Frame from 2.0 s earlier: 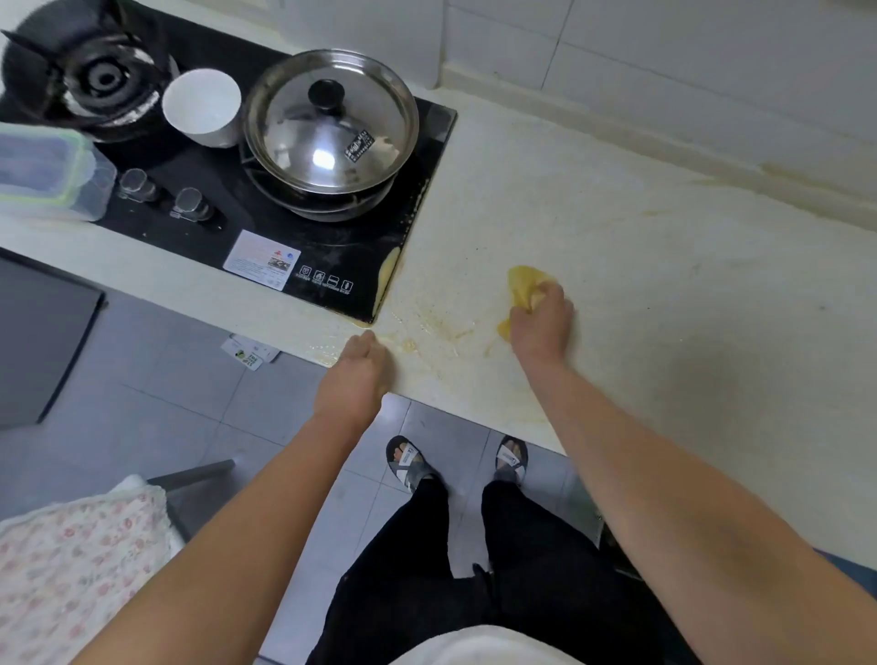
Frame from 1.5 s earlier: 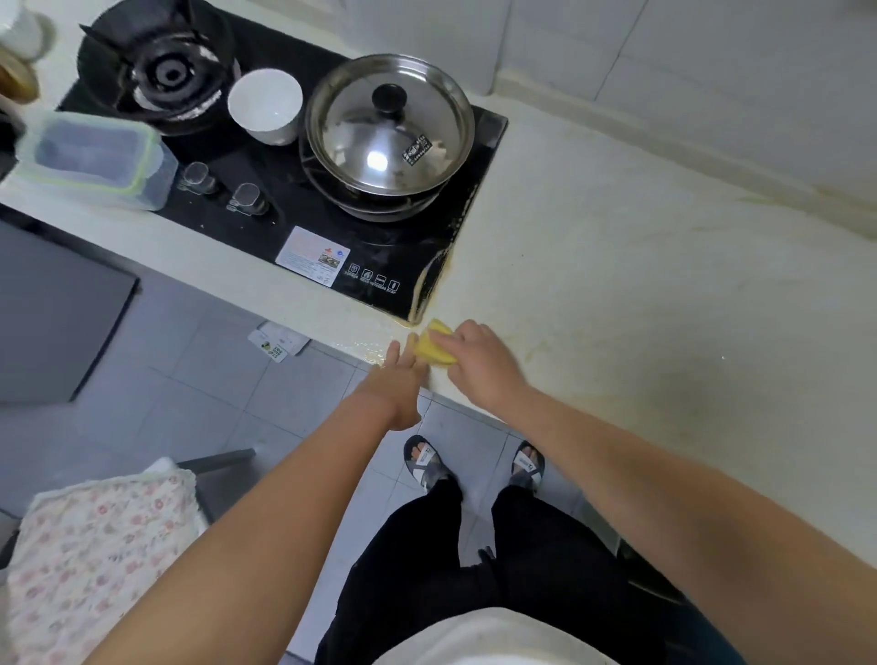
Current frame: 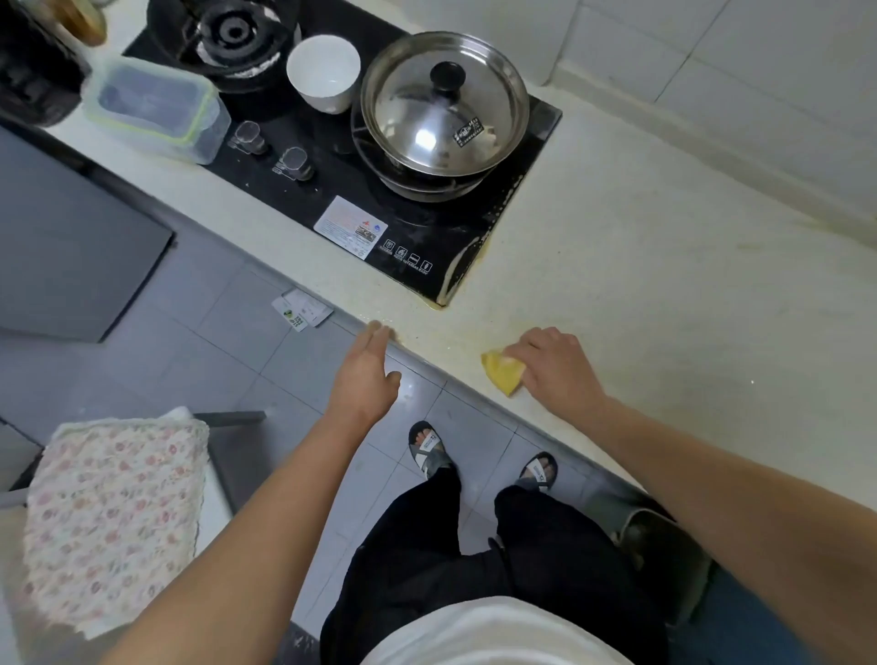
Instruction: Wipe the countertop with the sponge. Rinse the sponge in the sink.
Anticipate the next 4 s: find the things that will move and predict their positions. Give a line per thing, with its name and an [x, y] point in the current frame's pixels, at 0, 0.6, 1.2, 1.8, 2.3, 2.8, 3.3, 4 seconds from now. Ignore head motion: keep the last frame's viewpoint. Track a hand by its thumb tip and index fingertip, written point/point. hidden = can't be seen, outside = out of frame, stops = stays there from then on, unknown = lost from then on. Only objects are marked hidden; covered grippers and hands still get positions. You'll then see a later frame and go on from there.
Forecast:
yellow sponge: [504, 370] [483, 390] [709, 431] [528, 361] [617, 414] outside outside outside
left hand: [392, 377]/[389, 333] [420, 397]/[436, 361] [508, 410]/[537, 379] [502, 367]/[517, 333] [589, 405]/[598, 380] outside outside outside
right hand: [534, 375]/[511, 355] [513, 387]/[481, 380] [694, 446]/[709, 443] [549, 368]/[532, 359] [638, 428]/[639, 401] outside outside outside

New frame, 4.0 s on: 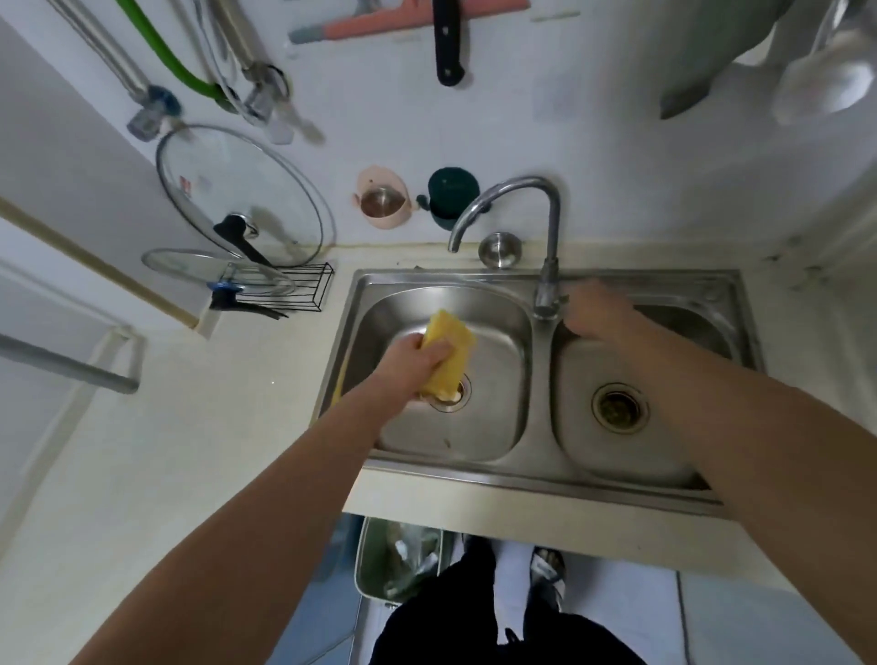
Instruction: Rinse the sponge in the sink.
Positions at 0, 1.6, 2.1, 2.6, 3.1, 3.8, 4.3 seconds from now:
yellow sponge: [445, 352] hidden [454, 286] [453, 309] [461, 301] [454, 294] [458, 281]
left hand: [449, 345]/[445, 348] [452, 256]/[468, 276] [448, 288]/[459, 295] [451, 266]/[475, 289] [451, 269]/[472, 290] [450, 265]/[475, 281] [459, 250]/[485, 264]
right hand: [570, 314]/[574, 303] [436, 261]/[439, 276] [447, 277]/[454, 285] [458, 280]/[455, 285] [453, 288]/[474, 282] [474, 274]/[475, 271] [498, 316]/[495, 320]

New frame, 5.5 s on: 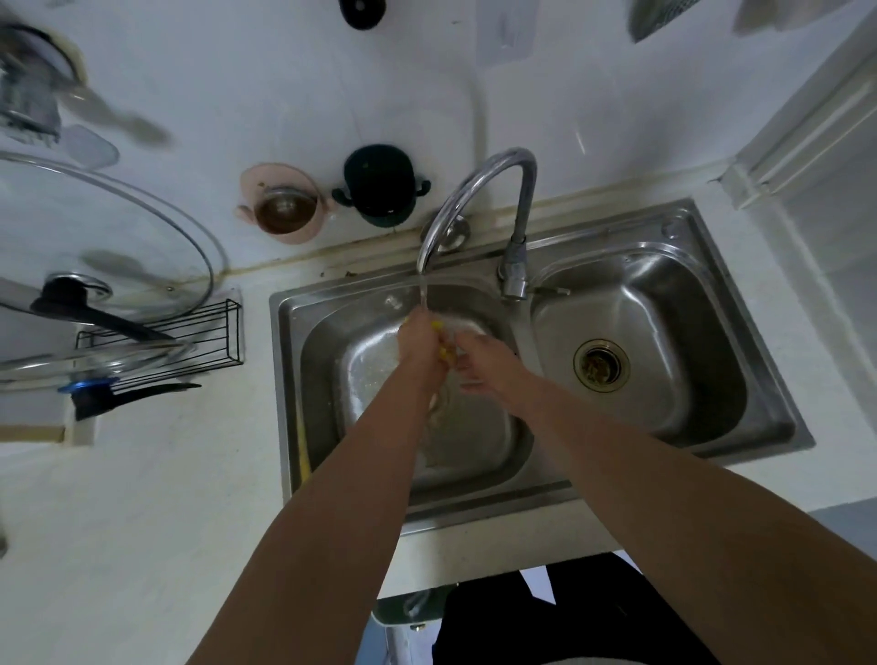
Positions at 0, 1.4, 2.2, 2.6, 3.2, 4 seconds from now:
yellow sponge: [443, 346] [417, 316] [433, 323] [429, 319] [432, 320] [436, 321]
left hand: [432, 317]/[444, 324] [390, 283]/[429, 305] [441, 280]/[464, 282] [445, 298]/[446, 288] [427, 300]/[429, 324] [451, 279]/[450, 273]
right hand: [452, 331]/[446, 350] [388, 276]/[411, 290] [440, 276]/[429, 286] [490, 302]/[475, 324] [502, 317]/[490, 347] [502, 312]/[490, 325]

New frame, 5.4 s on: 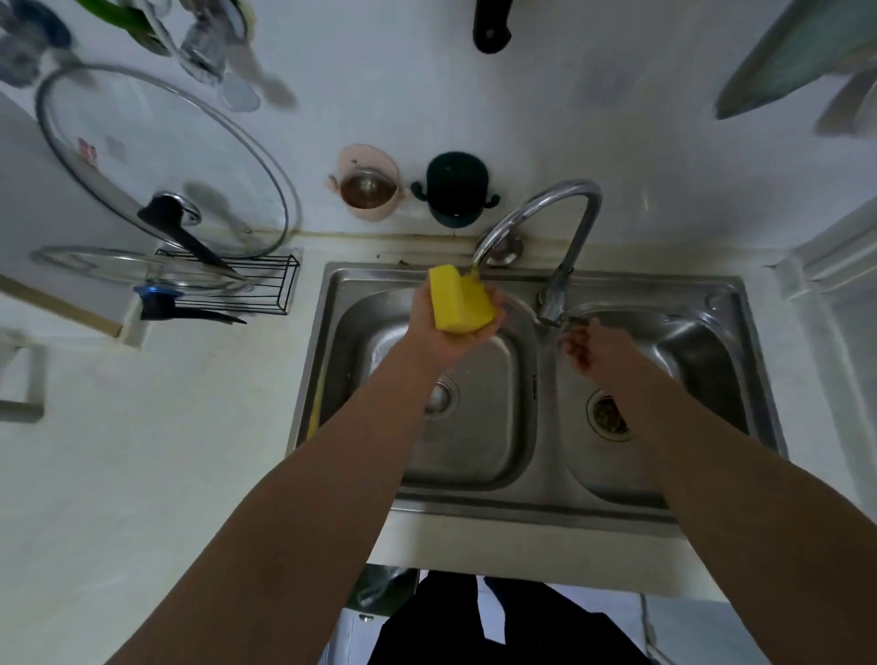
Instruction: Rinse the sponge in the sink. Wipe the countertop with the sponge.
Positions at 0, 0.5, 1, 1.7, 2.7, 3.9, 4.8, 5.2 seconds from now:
yellow sponge: [460, 300] [478, 406] [466, 435] hidden hidden [267, 458] [158, 580] [42, 451]
left hand: [456, 279]/[478, 293] [440, 341]/[463, 372] [449, 377]/[422, 374] [348, 523]/[337, 507] [250, 554]/[259, 542] [208, 631]/[208, 620] outside outside
right hand: [597, 322]/[574, 333] [484, 348]/[438, 371] [430, 396]/[422, 405] [423, 394]/[427, 405] [231, 380]/[235, 429] [284, 477]/[267, 469] [188, 581]/[163, 562] [54, 473]/[53, 448]

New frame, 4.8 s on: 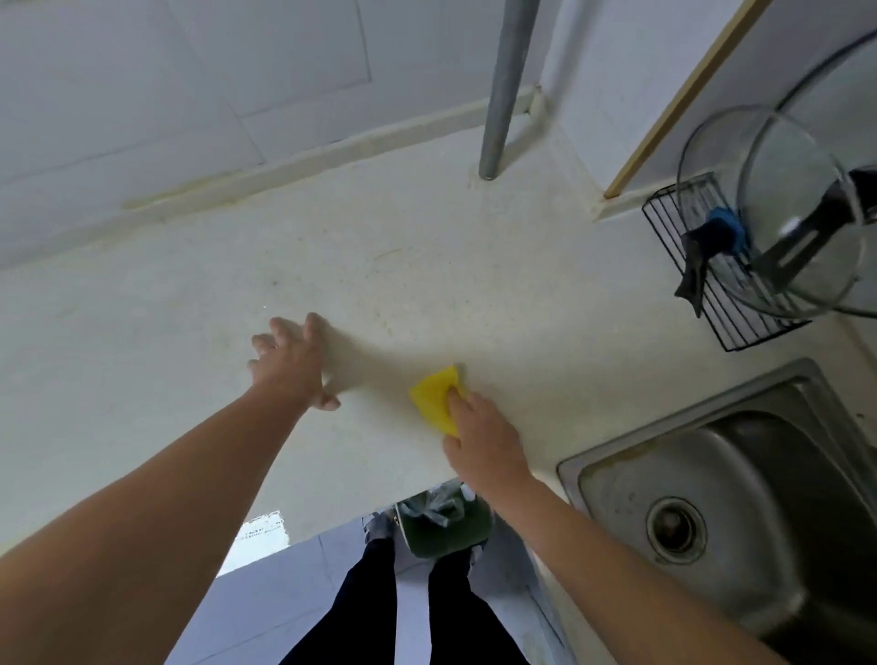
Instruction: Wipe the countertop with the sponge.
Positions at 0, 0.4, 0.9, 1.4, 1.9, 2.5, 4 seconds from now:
yellow sponge: [440, 398] [474, 209] [560, 196] [554, 184] [470, 220] [514, 265] [227, 466]
left hand: [337, 410]/[314, 327] [329, 411]/[315, 320] [329, 408]/[315, 312] [328, 408]/[317, 313] [334, 406]/[311, 304] [329, 402]/[314, 308] [174, 461]/[168, 377]
right hand: [456, 430]/[453, 390] [462, 232]/[475, 213] [549, 221]/[567, 199] [562, 206]/[569, 180] [484, 243]/[490, 212] [504, 295]/[513, 260] [236, 505]/[227, 462]

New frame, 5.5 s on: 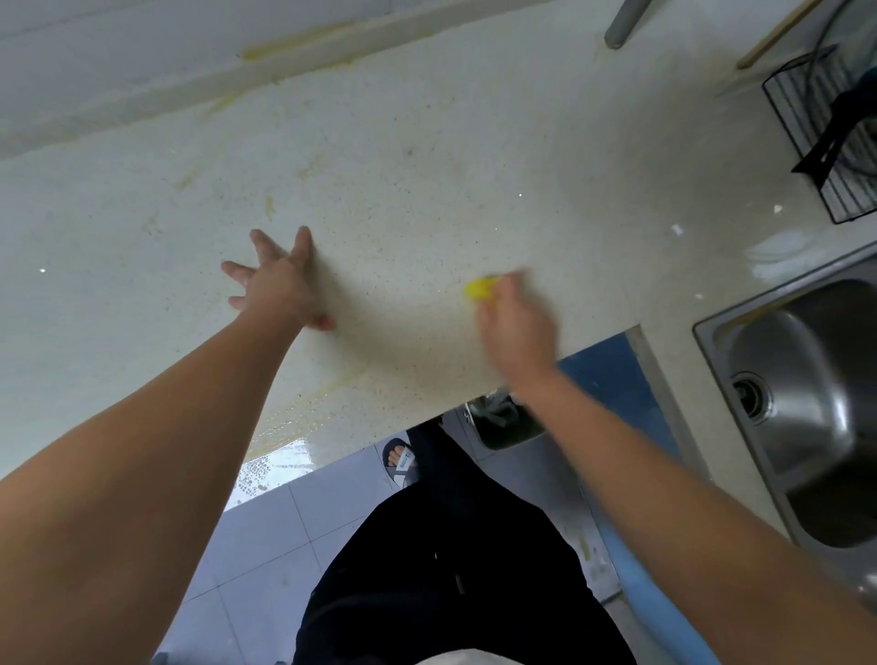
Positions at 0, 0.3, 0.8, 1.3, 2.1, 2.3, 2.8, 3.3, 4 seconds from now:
yellow sponge: [485, 289] [471, 267] [515, 163] [496, 134] [419, 107] [319, 183] [441, 29] [457, 37] [369, 19]
left hand: [328, 334]/[311, 238] [329, 329]/[312, 227] [329, 316]/[306, 211] [327, 296]/[293, 191] [315, 270]/[276, 161] [313, 270]/[274, 161] [304, 246]/[265, 140] [306, 246]/[267, 138] [304, 245]/[260, 135]
right hand: [493, 300]/[499, 292] [475, 278]/[484, 267] [501, 170]/[516, 162] [516, 118]/[537, 117] [409, 117]/[429, 110] [322, 199]/[333, 192] [413, 40]/[421, 41] [451, 43]/[460, 43] [358, 38]/[365, 29]

